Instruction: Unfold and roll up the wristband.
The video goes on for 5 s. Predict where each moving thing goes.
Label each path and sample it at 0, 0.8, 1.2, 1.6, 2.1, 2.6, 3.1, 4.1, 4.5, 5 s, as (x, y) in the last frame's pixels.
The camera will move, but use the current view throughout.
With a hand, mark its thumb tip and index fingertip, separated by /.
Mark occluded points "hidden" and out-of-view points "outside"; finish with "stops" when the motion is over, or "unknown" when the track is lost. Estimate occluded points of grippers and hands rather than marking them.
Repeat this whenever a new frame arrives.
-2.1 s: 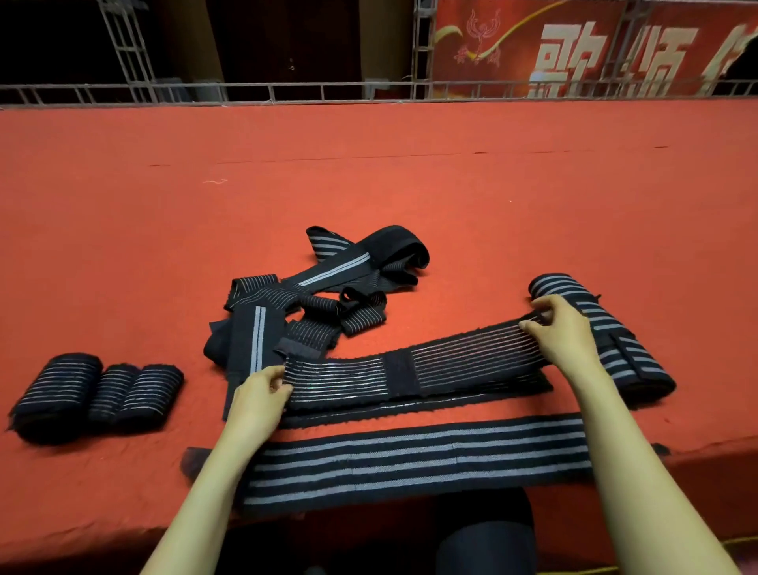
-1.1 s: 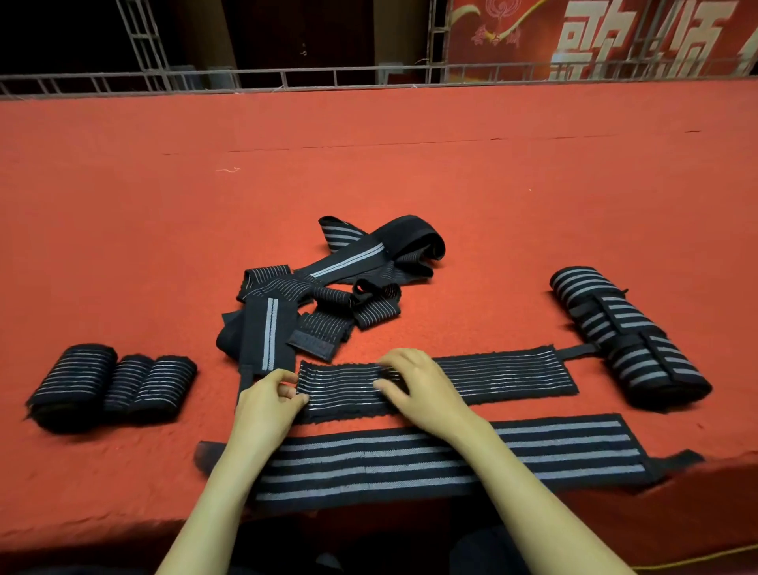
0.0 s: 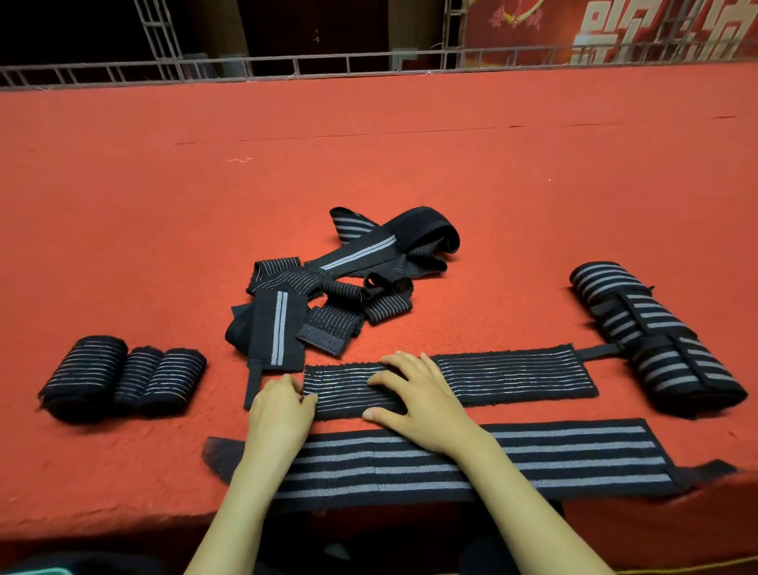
black pinstriped wristband: (456, 379) (462, 378) (473, 376) (482, 375) (479, 376) (489, 375) (499, 374) (463, 372) (467, 374) (479, 372)
left hand: (310, 388)/(299, 385) (336, 392)/(340, 384) (343, 394)/(336, 375) (369, 383)/(365, 363) (366, 405)/(363, 378) (381, 384)/(383, 369) (394, 386)/(393, 368) (385, 382)/(371, 361) (365, 395)/(365, 371) (387, 383)/(376, 360)
right hand: (366, 408)/(367, 376) (370, 407)/(363, 385) (396, 410)/(394, 383) (399, 406)/(395, 380) (393, 406)/(381, 387) (402, 390)/(411, 391) (421, 378)/(424, 380) (404, 398)/(405, 388) (404, 399)/(406, 389) (406, 393)/(417, 390)

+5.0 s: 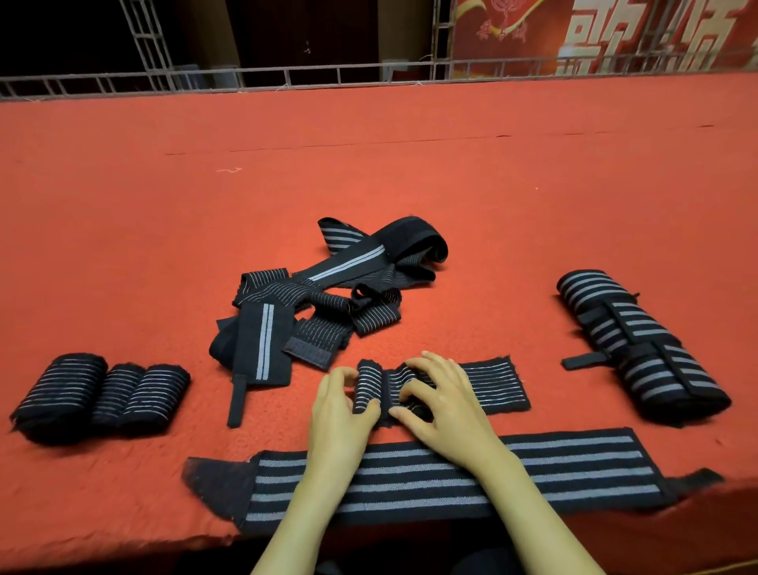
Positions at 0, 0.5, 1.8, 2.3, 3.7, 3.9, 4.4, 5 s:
black pinstriped wristband: (468, 384) (424, 387) (371, 393) (381, 393) (413, 386) (414, 387) (414, 379) (407, 374)
left hand: (375, 397)/(363, 374) (417, 396)/(406, 375) (337, 394)/(321, 376) (356, 391)/(352, 368) (399, 371)/(411, 359) (406, 387)/(420, 373) (422, 386)/(400, 359) (412, 389)/(390, 352)
right hand: (393, 407)/(406, 403) (435, 368)/(425, 379) (393, 406)/(398, 399) (416, 382)/(425, 367) (436, 376)/(445, 354) (438, 374)/(445, 354) (434, 367)/(425, 370) (422, 387)/(418, 356)

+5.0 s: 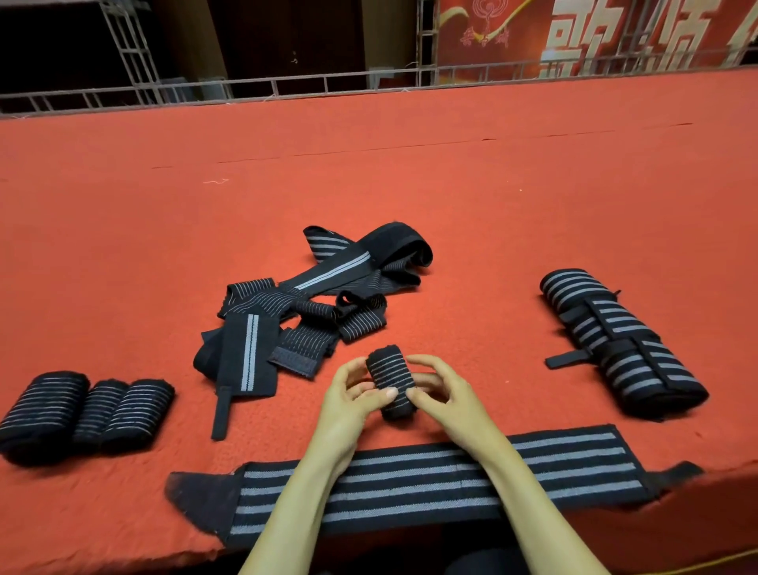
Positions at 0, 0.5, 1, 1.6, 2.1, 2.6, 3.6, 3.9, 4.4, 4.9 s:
black pinstriped wristband: (391, 379) (390, 383) (384, 384) (279, 368) (154, 383) (108, 384) (103, 393) stops
black pinstriped wristband: (361, 317) (361, 317) (361, 317) (361, 317) (361, 317) (361, 317) (361, 317) (361, 317) (375, 312) (439, 364)
left hand: (396, 394)/(374, 358) (384, 399)/(389, 355) (379, 400)/(375, 359) (278, 392)/(262, 353) (129, 399)/(119, 393) (80, 408)/(77, 399) (279, 369)/(270, 345) (326, 361)/(309, 329) (312, 351)/(306, 335) (432, 397)/(408, 325)
right hand: (406, 392)/(401, 361) (399, 407)/(388, 347) (392, 405)/(393, 353) (298, 372)/(307, 339) (155, 392)/(167, 345) (104, 395)/(126, 350) (327, 355)/(324, 332) (359, 324)/(367, 285) (401, 304)/(393, 302) (451, 303)/(447, 307)

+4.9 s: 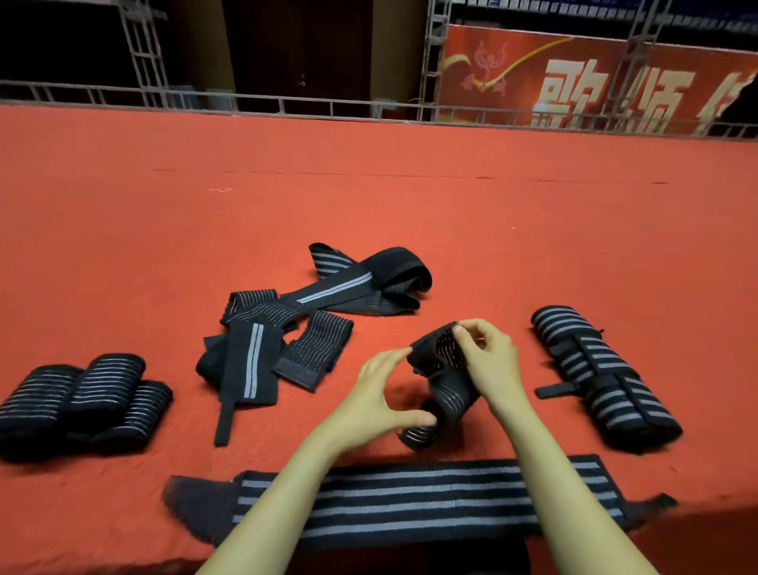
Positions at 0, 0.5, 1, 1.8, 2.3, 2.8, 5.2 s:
black pinstriped wristband: (441, 385) (423, 389) (400, 373) (370, 389) (383, 356) (386, 388) (417, 407)
left hand: (434, 416)/(414, 346) (425, 372)/(399, 354) (372, 360)/(371, 357) (388, 397)/(392, 378) (375, 367)/(365, 357) (338, 353)/(341, 353) (340, 406)/(339, 393)
right hand: (455, 328)/(451, 332) (451, 322)/(449, 335) (447, 323)/(442, 329) (401, 377)/(401, 372) (403, 347)/(409, 326) (387, 358)/(403, 340) (491, 406)/(496, 393)

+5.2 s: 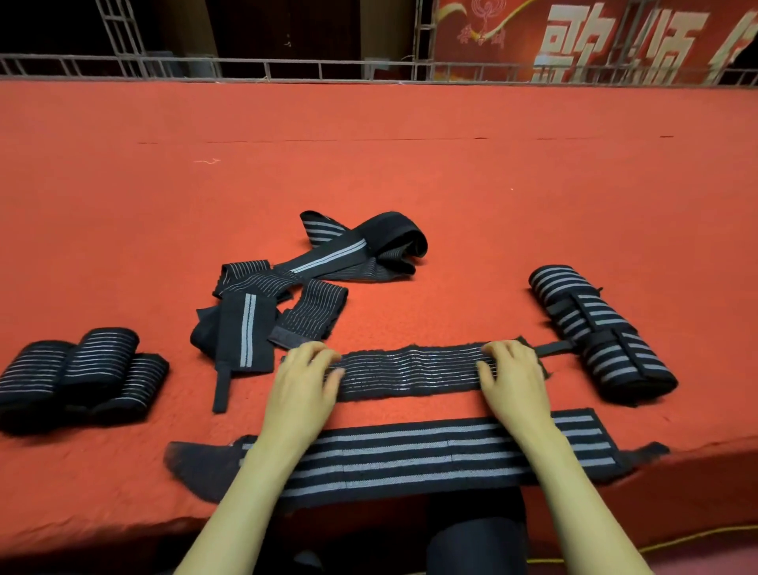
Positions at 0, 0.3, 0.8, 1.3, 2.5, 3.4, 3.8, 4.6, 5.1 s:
black pinstriped wristband with velcro patch: (310, 314) (310, 314) (291, 302) (298, 291) (345, 351) (381, 343) (401, 366) (406, 368) (409, 368)
left hand: (336, 372)/(334, 359) (339, 361)/(340, 355) (294, 371)/(298, 363) (309, 330)/(301, 321) (265, 375)/(277, 359) (287, 363)/(274, 334) (295, 375)/(292, 346) (289, 373)/(292, 343) (284, 380)/(288, 349)
right hand: (486, 365)/(491, 353) (398, 352)/(401, 341) (295, 358)/(299, 326) (348, 300)/(343, 283) (413, 339)/(423, 306) (500, 311)/(513, 301) (484, 363)/(516, 335) (394, 382)/(400, 350) (375, 399)/(373, 354)

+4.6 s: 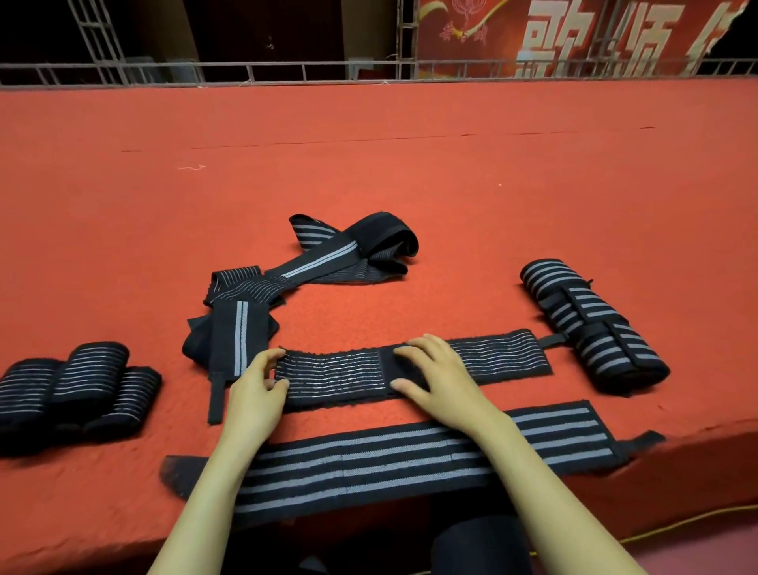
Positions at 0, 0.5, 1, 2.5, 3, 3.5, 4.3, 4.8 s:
black pinstriped wristband with velcro patch: (403, 369) (411, 369) (420, 365) (435, 364) stops
left hand: (285, 378)/(287, 348) (280, 386)/(283, 355) (283, 386)/(269, 366) (316, 387)/(315, 372) (327, 391)/(326, 372) (341, 376)/(329, 364) (325, 394)/(333, 371) (339, 376)/(332, 361)
right hand: (391, 382)/(395, 350) (373, 400)/(369, 356) (339, 388)/(336, 360) (355, 396)/(353, 370) (355, 397)/(350, 369) (361, 382)/(370, 381) (356, 393)/(358, 377) (361, 379)/(366, 378)

